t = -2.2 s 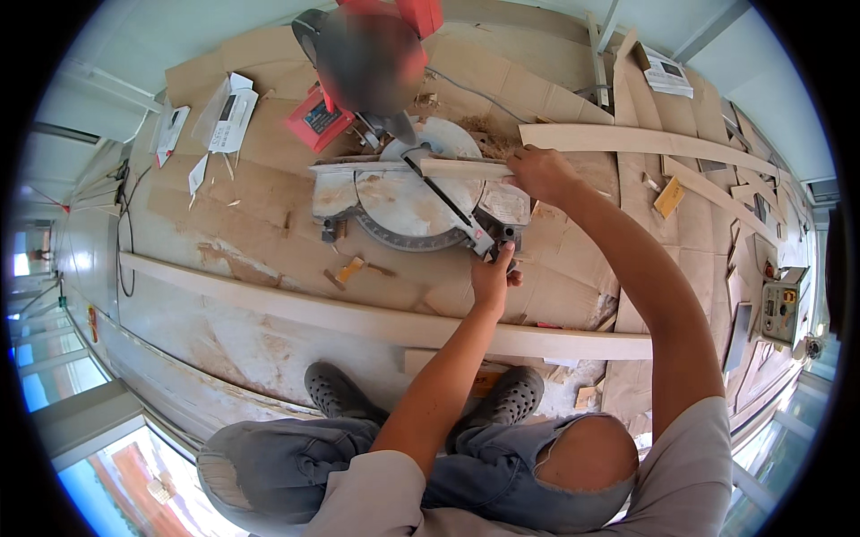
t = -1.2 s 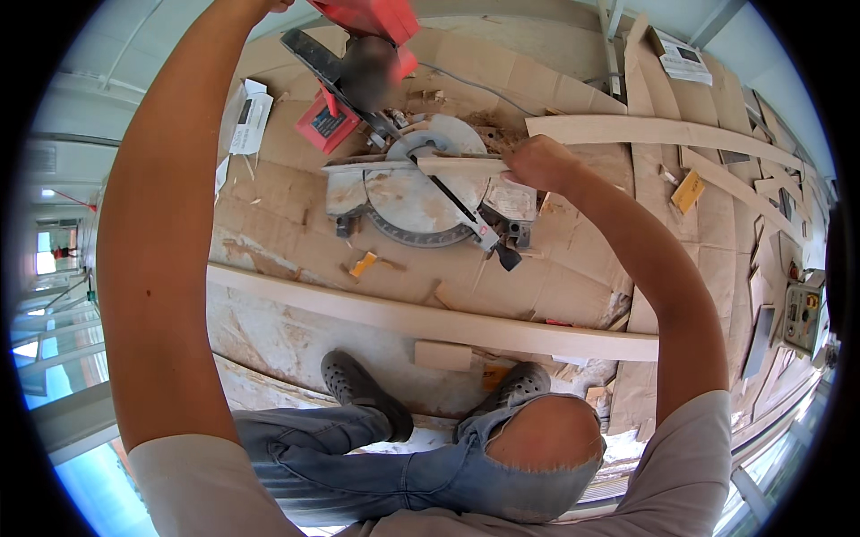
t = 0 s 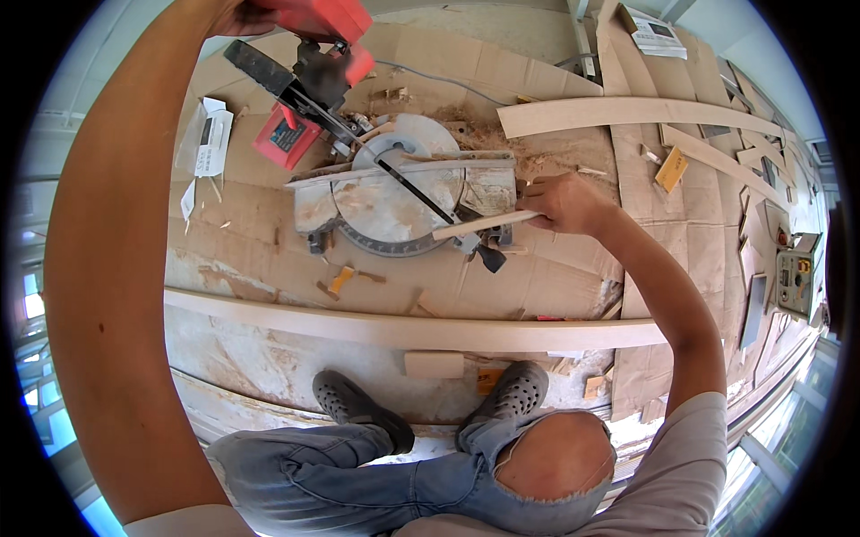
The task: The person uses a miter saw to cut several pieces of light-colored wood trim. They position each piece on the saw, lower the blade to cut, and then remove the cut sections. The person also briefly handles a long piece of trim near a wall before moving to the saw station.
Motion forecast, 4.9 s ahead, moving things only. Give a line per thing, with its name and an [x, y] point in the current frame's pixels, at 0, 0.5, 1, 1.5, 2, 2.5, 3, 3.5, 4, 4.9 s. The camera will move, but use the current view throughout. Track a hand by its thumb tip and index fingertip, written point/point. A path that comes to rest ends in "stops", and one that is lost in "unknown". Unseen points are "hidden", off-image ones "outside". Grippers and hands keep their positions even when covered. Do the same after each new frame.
red and silver miter saw: [386, 170] [387, 169] [386, 172] [386, 171] [390, 168] [390, 166] [383, 170] [393, 168] [418, 166] [401, 164]
short light trim piece with yellow backing: [486, 223] [480, 235] [453, 163] [438, 163] [432, 167] stops
left hand: outside outside outside outside outside outside outside [361, 3]/outside [417, 54]/[387, 37] [394, 29]/[355, 20]
right hand: [536, 217]/[528, 201] [526, 222]/[526, 210] [496, 171]/[500, 158] [480, 171]/[486, 155] [468, 175]/[479, 162] [467, 166]/[472, 165] [469, 172]/[476, 161] [466, 168]/[473, 160] [458, 166]/[465, 158] [465, 172]/[471, 159]

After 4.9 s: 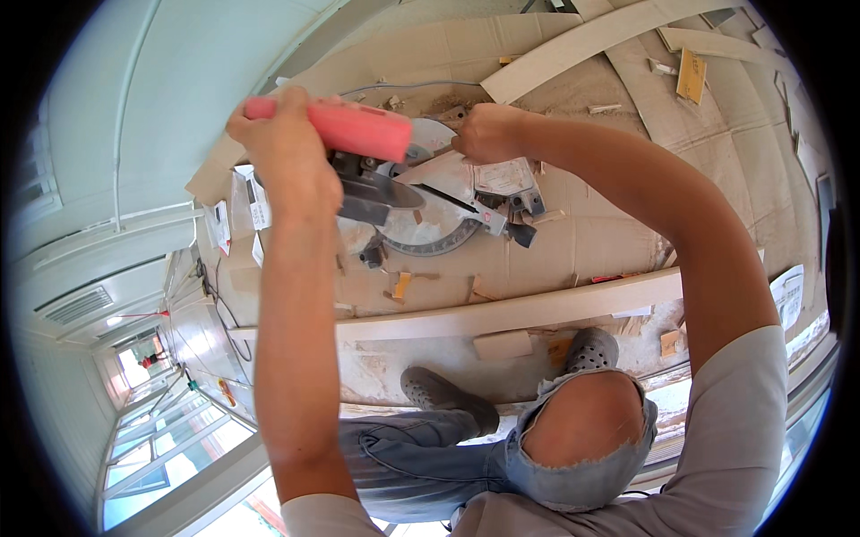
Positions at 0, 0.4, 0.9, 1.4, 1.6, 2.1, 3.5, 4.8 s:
short light trim piece with yellow backing: [431, 168] [433, 168] [435, 162] [448, 155] [452, 153] [454, 159] [426, 168] [421, 168]
thin wood offcut sliver: hidden [411, 209] [411, 209] [427, 220] [485, 270] hidden hidden hidden
left hand: [305, 94]/[281, 96] [216, 79]/[223, 88] [273, 230]/[283, 224] [443, 224]/[434, 220] [490, 270]/[478, 267] [487, 261]/[483, 262] [531, 223]/[527, 226] [215, 315]/[221, 298]
right hand: [469, 160]/[471, 145] [473, 162]/[475, 143] [480, 156]/[480, 136] [482, 155]/[484, 134] [487, 154]/[489, 133] [499, 149]/[503, 132] [468, 158]/[473, 137] [466, 160]/[475, 140]

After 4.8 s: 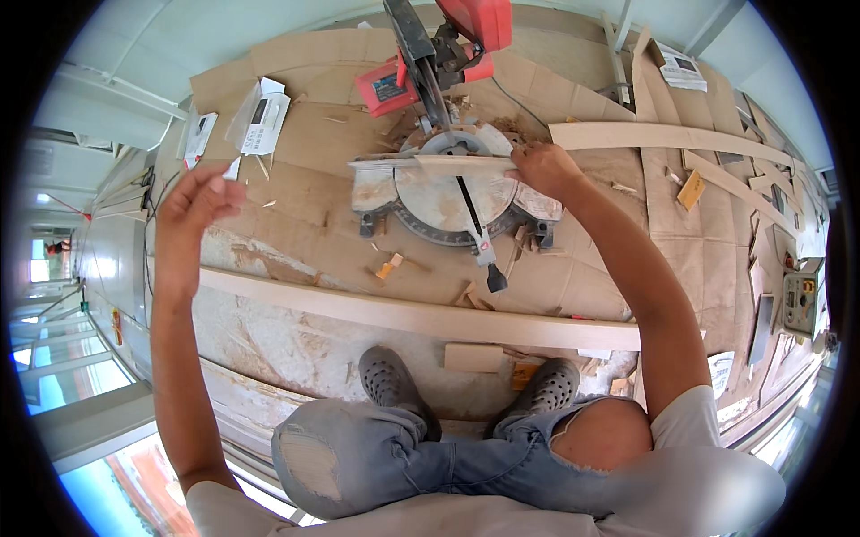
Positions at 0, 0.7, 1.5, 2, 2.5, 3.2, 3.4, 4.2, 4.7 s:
red and silver miter saw: [447, 154] [447, 155] [470, 184] [465, 181] [449, 170] [452, 154] [450, 161] [437, 150] [450, 164]
short light trim piece with yellow backing: [468, 164] [467, 164] [492, 163] [481, 164] [487, 168] hidden hidden [483, 163] [489, 162]
left hand: [218, 177]/[229, 166] outside [507, 1]/outside [495, 14]/[489, 14] [510, 36]/[495, 33] [534, 139]/[503, 108] [539, 161]/[510, 127] outside [314, 74]/[321, 84]
right hand: [512, 176]/[525, 164] [512, 176]/[521, 162] [508, 170]/[521, 156] [508, 173]/[521, 158] [498, 175]/[510, 161] [486, 172]/[495, 157] [487, 173]/[498, 160] [498, 178]/[508, 163] [520, 177]/[527, 158]

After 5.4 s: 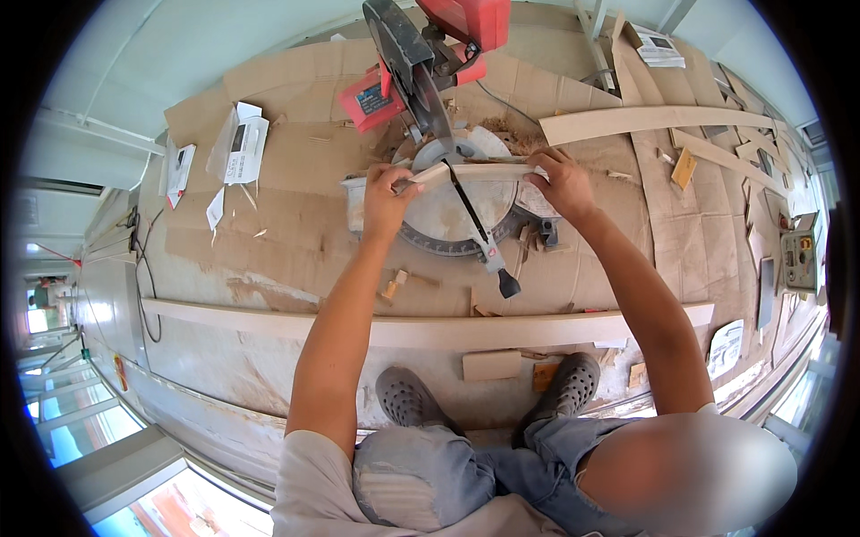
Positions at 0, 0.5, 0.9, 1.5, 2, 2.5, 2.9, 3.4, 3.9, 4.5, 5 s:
short light trim piece with yellow backing: [493, 169] [603, 252] [607, 244] stops
small mitered light trim block: [427, 175] [403, 305] [451, 371] [436, 366] [447, 349] [449, 344] [451, 347] [434, 367] [431, 382] [457, 395] [453, 385]
short mitered light trim piece: [492, 365] [492, 365] [488, 362] [491, 356] [496, 354] [498, 350] [498, 351] [487, 391] stops
long light wood trim board: [437, 332] [437, 332] [437, 332] [437, 332] [437, 332] [437, 332] [437, 332] [437, 332] [502, 328] [464, 326] [447, 321]
left hand: [419, 189]/[408, 178] [397, 298]/[400, 285] [444, 370]/[449, 359] [429, 366]/[439, 353] [457, 361]/[456, 338] [463, 362]/[456, 338] [464, 365]/[462, 343] [453, 379]/[447, 365] [447, 394]/[442, 375] [458, 406]/[472, 382] [455, 368]/[465, 349]
right hand: [531, 176]/[534, 162] [621, 255]/[626, 251] [513, 372]/[520, 358] [517, 365]/[520, 349] [523, 358]/[522, 345] [522, 357]/[523, 343] [523, 358]/[523, 345] [526, 359]/[530, 341] [543, 336]/[552, 324] [504, 333]/[504, 323] [485, 329]/[483, 315]

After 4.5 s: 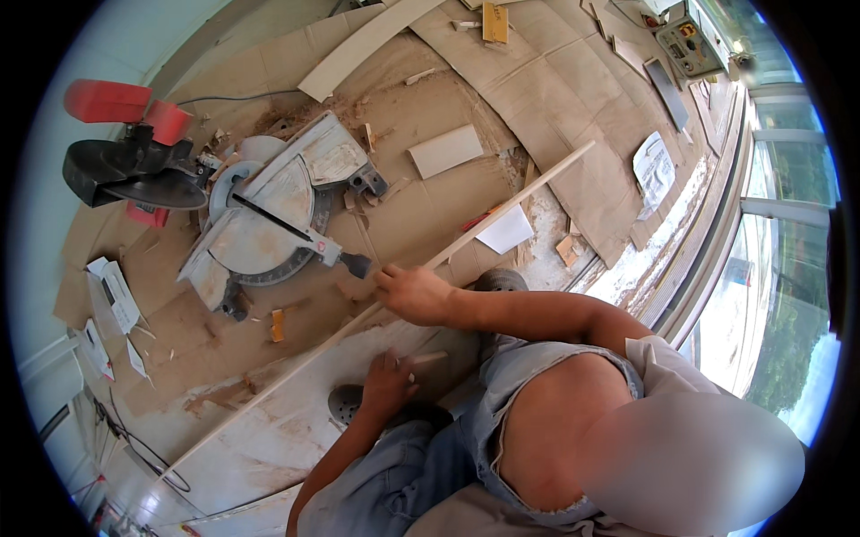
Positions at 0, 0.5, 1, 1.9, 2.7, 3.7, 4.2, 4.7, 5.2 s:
red and silver miter saw: [235, 201] [235, 201] [235, 201] [235, 201] [242, 184] [250, 173] [261, 171] [254, 163] [254, 163]
long light wood trim board: [363, 318] [346, 324] [358, 314] [254, 285] [230, 271] [212, 283] stops
left hand: [414, 386]/[409, 359] [378, 362]/[370, 343] [337, 341]/[330, 335] [209, 359]/[202, 351] [187, 344]/[181, 336] [229, 259]/[215, 255] [228, 258]/[213, 254] [226, 256]/[212, 245] [229, 254]/[216, 244]
right hand: [396, 305]/[389, 296] [375, 314]/[365, 302] [396, 304]/[383, 290] [439, 203]/[437, 187] [384, 228]/[386, 227] [343, 240]/[366, 259] [308, 274]/[321, 289] [343, 243]/[352, 245] [332, 105]/[329, 87]

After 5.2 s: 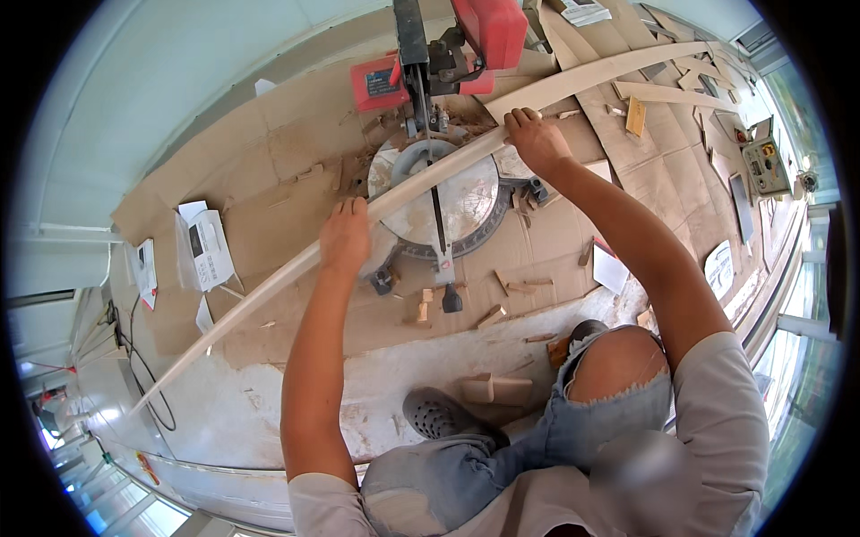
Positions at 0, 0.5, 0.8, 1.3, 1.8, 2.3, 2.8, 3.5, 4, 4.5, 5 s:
red and silver miter saw: [433, 154] [433, 154] [433, 154] [433, 154] [436, 160] [439, 163] [439, 164] [445, 163] [446, 175] [455, 183] [439, 153]
long light wood trim board: [329, 246] [326, 246] [332, 243] [337, 240] [332, 241] [324, 244] [323, 244] [320, 251] [293, 270] [289, 273] [323, 245]
left hand: [368, 227]/[360, 212] [375, 222]/[364, 213] [387, 218]/[374, 207] [391, 214]/[379, 205] [393, 211]/[380, 201] [388, 212]/[373, 201] [389, 211]/[374, 200] [406, 208]/[389, 195] [399, 205]/[387, 195] [393, 199]/[392, 193] [401, 204]/[388, 192]
right hand: [512, 139]/[514, 123] [512, 142]/[514, 130] [513, 142]/[515, 131] outside outside [470, 13]/[467, 17] [481, 19]/[480, 27] [487, 12]/[501, 16] [501, 103]/[515, 86] [510, 202]/[533, 173] outside

